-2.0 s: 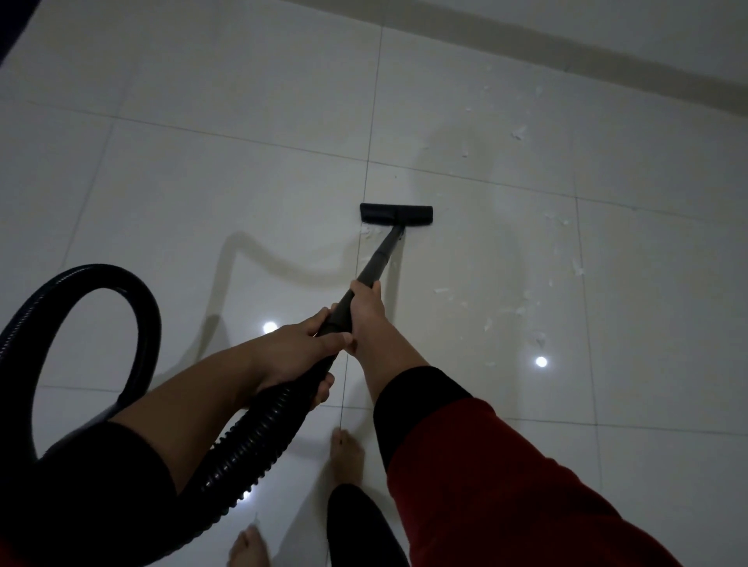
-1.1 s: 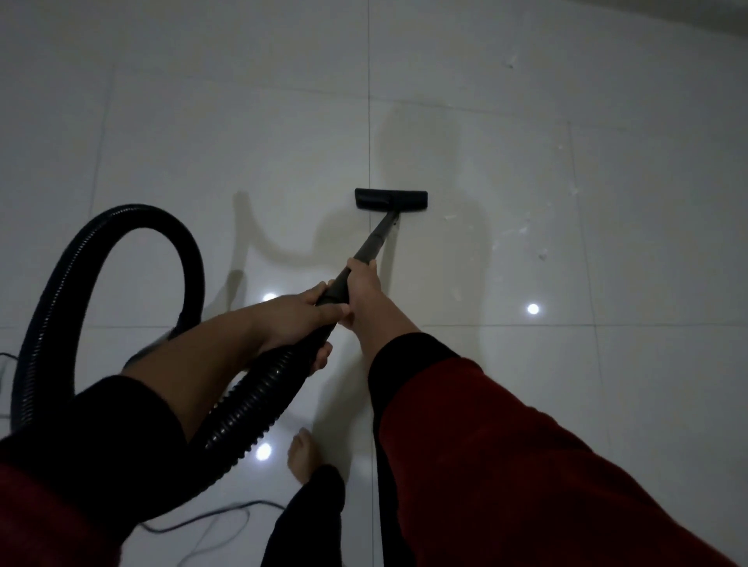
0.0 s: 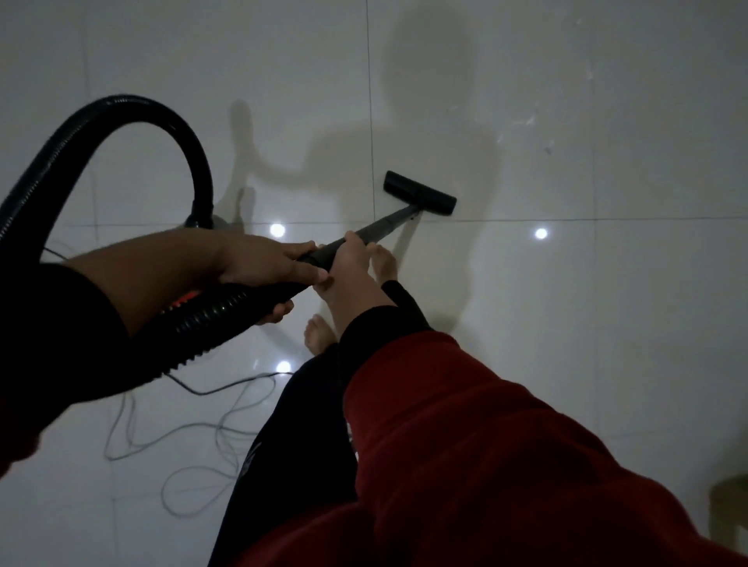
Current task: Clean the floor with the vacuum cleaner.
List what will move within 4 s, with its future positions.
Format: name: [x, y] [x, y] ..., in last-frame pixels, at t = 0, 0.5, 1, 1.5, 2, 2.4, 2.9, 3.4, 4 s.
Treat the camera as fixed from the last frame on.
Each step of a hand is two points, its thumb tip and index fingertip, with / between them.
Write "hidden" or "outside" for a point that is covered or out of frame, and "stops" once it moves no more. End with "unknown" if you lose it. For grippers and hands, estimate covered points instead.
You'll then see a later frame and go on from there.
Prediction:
black vacuum wand with floor nozzle and hose: [360, 238] [429, 241] [494, 155] [510, 49] outside outside outside outside outside
left hand: [328, 273]/[325, 239] [428, 285]/[420, 260] [509, 195]/[478, 173] [530, 77]/[497, 64] outside outside outside outside outside
right hand: [346, 235]/[365, 241] [420, 244]/[428, 244] [477, 164]/[483, 162] [491, 64]/[496, 68] outside outside outside outside outside

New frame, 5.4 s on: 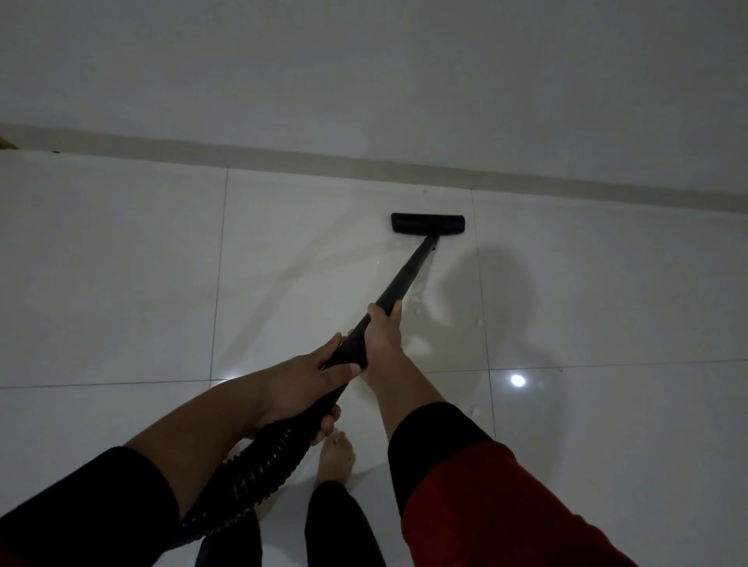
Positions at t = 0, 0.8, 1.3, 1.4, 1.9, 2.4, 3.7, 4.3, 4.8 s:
black vacuum wand with floor nozzle and hose: [387, 302] [315, 403] [340, 488] [350, 510] outside outside outside outside outside
left hand: [359, 363]/[345, 325] [269, 511]/[268, 437] outside/[291, 528] outside/[301, 555] outside outside outside unknown
right hand: [369, 309]/[395, 300] [302, 404]/[335, 383] [325, 483]/[360, 454] [335, 502]/[368, 471] outside outside outside outside outside

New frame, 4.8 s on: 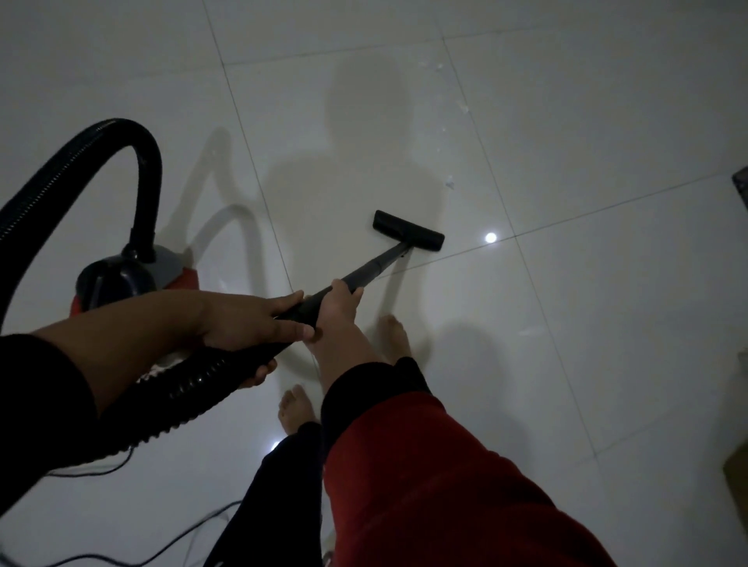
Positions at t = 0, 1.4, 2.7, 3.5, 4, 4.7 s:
black vacuum wand with floor nozzle and hose: [348, 284] [471, 116] outside outside outside outside
left hand: [314, 329]/[307, 284] [481, 142]/[452, 127] outside outside outside outside
right hand: [332, 287]/[358, 284] [454, 132]/[463, 132] outside outside outside outside

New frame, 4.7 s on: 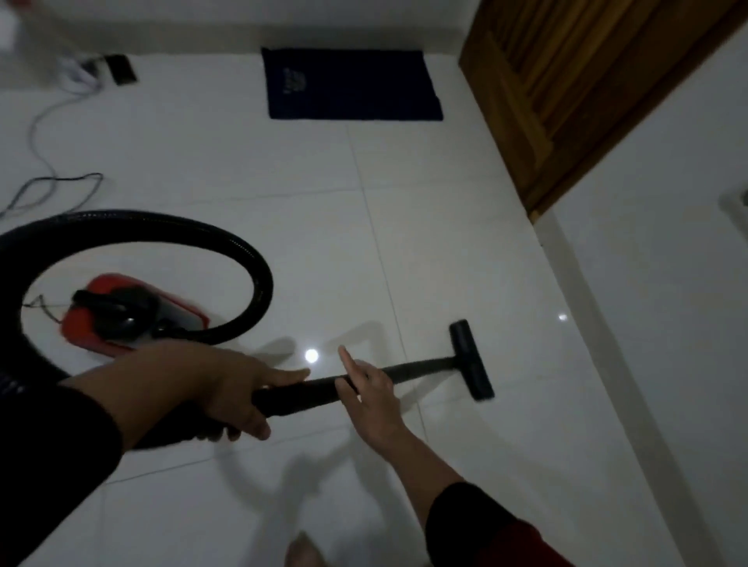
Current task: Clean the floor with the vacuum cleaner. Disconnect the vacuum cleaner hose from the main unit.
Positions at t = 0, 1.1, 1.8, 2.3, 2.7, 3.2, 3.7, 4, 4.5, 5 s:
black vacuum wand with floor nozzle and hose: [351, 385] [138, 256] [99, 281] [105, 284] [109, 284] [102, 286] [98, 214] [58, 30] outside outside
red and black vacuum main unit: [131, 318] [131, 318] [131, 318] [131, 318] [131, 318] [112, 323] [102, 280] [65, 145] outside outside
left hand: [273, 430]/[315, 360] [69, 217]/outside [50, 278]/[30, 252] [84, 308]/[85, 300] [81, 308]/[85, 309] [88, 295]/[74, 278] [79, 238]/[71, 228] [31, 68]/[21, 68] outside outside
right hand: [331, 376]/[337, 345] [154, 294]/[106, 266] [96, 308]/[77, 284] [99, 310]/[98, 297] [105, 310]/[98, 296] [114, 313]/[70, 295] [103, 251]/[64, 222] [68, 89]/[5, 31] outside outside

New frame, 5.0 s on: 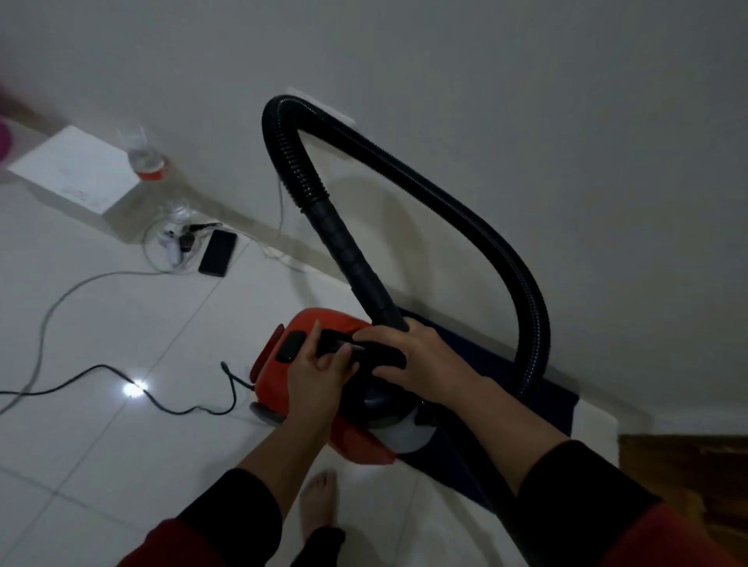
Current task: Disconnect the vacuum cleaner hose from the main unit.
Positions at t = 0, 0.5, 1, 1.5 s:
black vacuum wand with floor nozzle and hose: [390, 320] [399, 325] [392, 343] [385, 342]
red and black vacuum main unit: [342, 383] [371, 347] [363, 370] [366, 370]
left hand: [350, 345]/[322, 318] [386, 341]/[356, 323] [376, 369]/[354, 352] [371, 363]/[348, 348]
right hand: [374, 373]/[354, 333] [402, 353]/[382, 337] [395, 372]/[376, 356] [391, 368]/[385, 343]

